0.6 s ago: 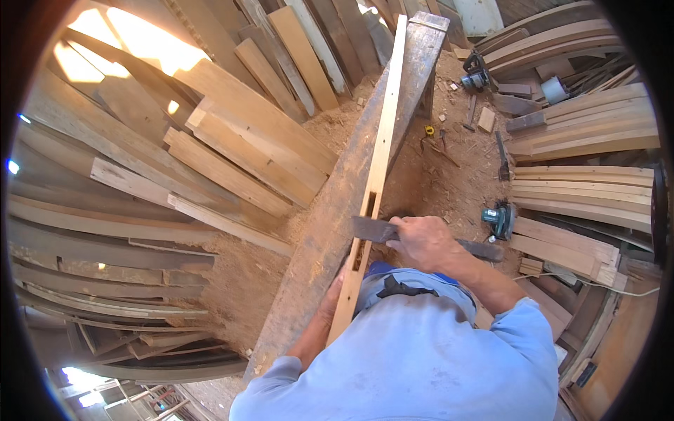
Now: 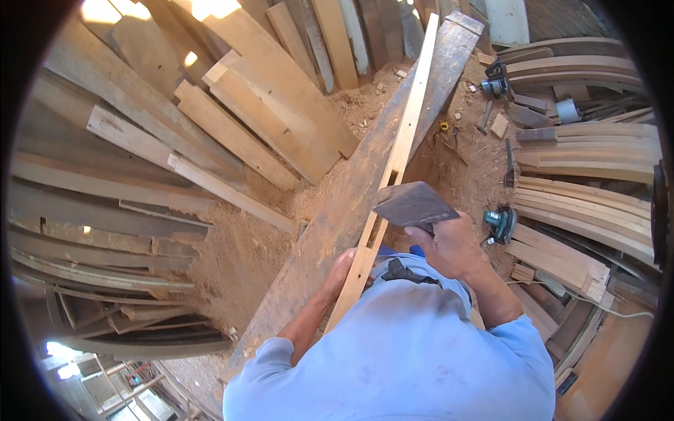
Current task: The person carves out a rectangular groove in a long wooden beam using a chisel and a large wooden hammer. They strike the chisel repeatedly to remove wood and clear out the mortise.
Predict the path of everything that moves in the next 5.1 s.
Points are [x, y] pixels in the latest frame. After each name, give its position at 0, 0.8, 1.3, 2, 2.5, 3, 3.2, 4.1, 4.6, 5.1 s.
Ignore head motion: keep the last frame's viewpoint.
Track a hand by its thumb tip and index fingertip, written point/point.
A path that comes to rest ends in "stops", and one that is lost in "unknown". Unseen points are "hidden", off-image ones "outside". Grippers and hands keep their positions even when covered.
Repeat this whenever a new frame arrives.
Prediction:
long pale wooden beam with mortises: [373, 229] [375, 229] [361, 209] [369, 219] [366, 218] [358, 213] [353, 213] [353, 215] [353, 255] [356, 260]
large dark wooden mallet: [427, 216] [412, 208] [412, 189] [394, 165] [394, 165] [397, 180] [407, 194] [411, 208] [421, 195] [403, 211]
left hand: [353, 251]/[368, 250] [353, 257]/[367, 252] [346, 265]/[357, 257] [356, 273]/[358, 247] [350, 271]/[355, 248] [335, 263]/[333, 241] [327, 261]/[328, 245] [325, 260]/[323, 246] [327, 255]/[358, 262] [336, 260]/[363, 251]
right hand: [410, 234]/[414, 219] [403, 217]/[411, 206] [394, 182]/[398, 177] [377, 163]/[391, 159] [380, 166]/[394, 163] [379, 177]/[395, 172] [388, 191]/[398, 183] [395, 209]/[397, 203] [405, 188]/[407, 183] [393, 219]/[399, 209]

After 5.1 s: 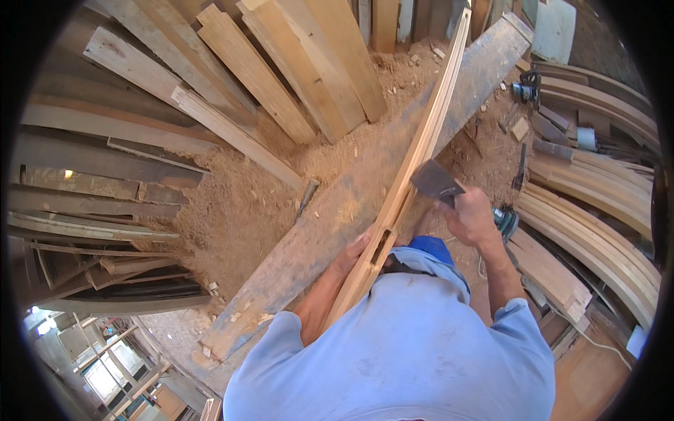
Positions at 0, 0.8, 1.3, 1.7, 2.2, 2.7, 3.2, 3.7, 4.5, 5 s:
long pale wooden beam with mortises: [383, 237] [366, 226] [357, 216] [356, 220] [356, 222] [370, 204] [362, 214] [363, 204] [369, 194] [369, 188]
large dark wooden mallet: [451, 196] [443, 164] [386, 143] [380, 145] [405, 168] [456, 177] [441, 182] [439, 159] [456, 195] [472, 200]
left hand: [365, 234]/[389, 227] [356, 250]/[362, 247] [354, 259]/[348, 232] [354, 251]/[345, 233] [342, 247]/[344, 223] [352, 224]/[354, 200] [328, 246]/[330, 223] [338, 240]/[337, 215] [370, 229]/[359, 203] [389, 213]/[367, 189]
right hand: [440, 203]/[445, 192] [424, 165]/[428, 164] [377, 151]/[381, 144] [376, 153]/[377, 150] [399, 169]/[400, 164] [441, 164]/[448, 161] [441, 152]/[441, 153] [431, 137]/[433, 138] [442, 194]/[442, 190] [460, 204]/[459, 201]

